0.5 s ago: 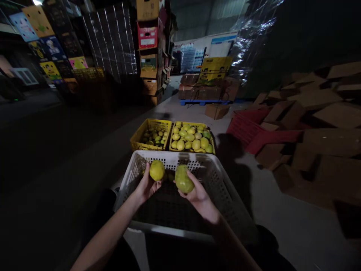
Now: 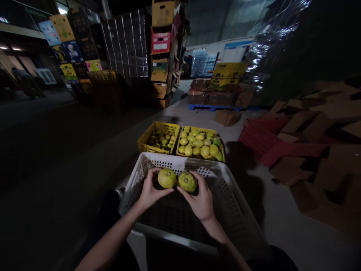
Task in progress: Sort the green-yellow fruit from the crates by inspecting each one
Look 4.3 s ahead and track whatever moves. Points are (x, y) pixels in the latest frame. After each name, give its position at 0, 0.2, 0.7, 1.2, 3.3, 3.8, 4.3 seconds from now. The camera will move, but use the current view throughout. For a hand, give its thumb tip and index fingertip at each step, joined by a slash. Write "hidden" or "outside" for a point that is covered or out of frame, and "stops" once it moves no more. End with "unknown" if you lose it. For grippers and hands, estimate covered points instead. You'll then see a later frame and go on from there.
round yellow citrus fruit: (167, 178) (169, 178) (165, 174) (164, 181) (156, 173) (164, 173) (165, 178)
large green citrus fruit: (187, 181) (188, 181) (182, 180) (180, 190) (189, 189) (192, 195) (191, 189)
left hand: (171, 189)/(161, 170) (171, 190)/(164, 170) (157, 171)/(163, 168) (163, 174)/(166, 174) (150, 164)/(163, 172) (170, 177)/(165, 167) (173, 187)/(165, 169)
right hand: (181, 185)/(190, 172) (181, 185)/(188, 171) (187, 182)/(188, 171) (181, 183)/(175, 184) (191, 179)/(187, 179) (184, 196)/(189, 185) (183, 195)/(192, 178)

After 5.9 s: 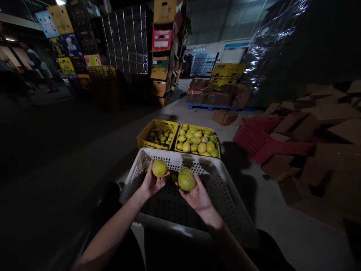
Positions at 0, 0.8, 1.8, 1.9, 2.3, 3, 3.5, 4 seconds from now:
round yellow citrus fruit: (160, 169) (163, 169) (163, 168) (164, 168) (166, 169) (162, 178) (166, 179) (159, 173)
large green citrus fruit: (187, 179) (185, 179) (185, 182) (184, 179) (182, 175) (187, 183) (191, 189) (188, 189)
left hand: (153, 161)/(166, 168) (160, 162)/(169, 168) (167, 171)/(162, 164) (170, 174)/(162, 163) (171, 176)/(162, 164) (158, 171)/(170, 174) (162, 173)/(171, 175) (155, 169)/(163, 168)
right hand: (193, 171)/(183, 173) (188, 175)/(181, 175) (181, 183)/(182, 171) (179, 182)/(183, 171) (175, 180)/(181, 170) (190, 174)/(182, 176) (197, 178)/(186, 181) (191, 180)/(183, 181)

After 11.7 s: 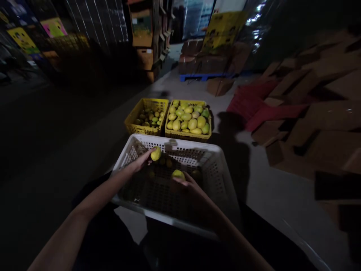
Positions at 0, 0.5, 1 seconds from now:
small yellow citrus fruit: (156, 154) (161, 169) (168, 179)
green-yellow citrus fruit: (178, 176) (184, 181) (185, 182)
left hand: (154, 149)/(157, 155) (160, 172)/(164, 165) (170, 189)/(170, 175)
right hand: (175, 176)/(175, 176) (185, 171)/(181, 178) (177, 183)/(183, 174)

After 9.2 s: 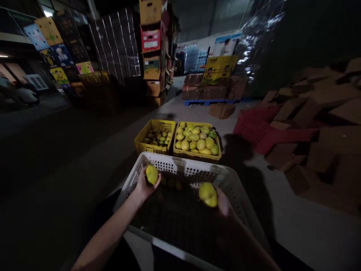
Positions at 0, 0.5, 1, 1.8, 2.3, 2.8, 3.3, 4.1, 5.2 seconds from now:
small yellow citrus fruit: (152, 174) (155, 183) (165, 193) (167, 186) (172, 182) (170, 180) (166, 187) (169, 191) (169, 197)
green-yellow citrus fruit: (208, 194) hidden hidden (193, 194) (197, 189) (192, 190) (196, 194) (192, 198) (196, 210)
left hand: (149, 168)/(154, 167) (152, 175)/(159, 175) (164, 180)/(170, 188) (165, 179)/(167, 180) (176, 190)/(171, 174) (163, 180)/(168, 173) (168, 179)/(172, 179) (165, 181)/(177, 189) (177, 186)/(176, 186)

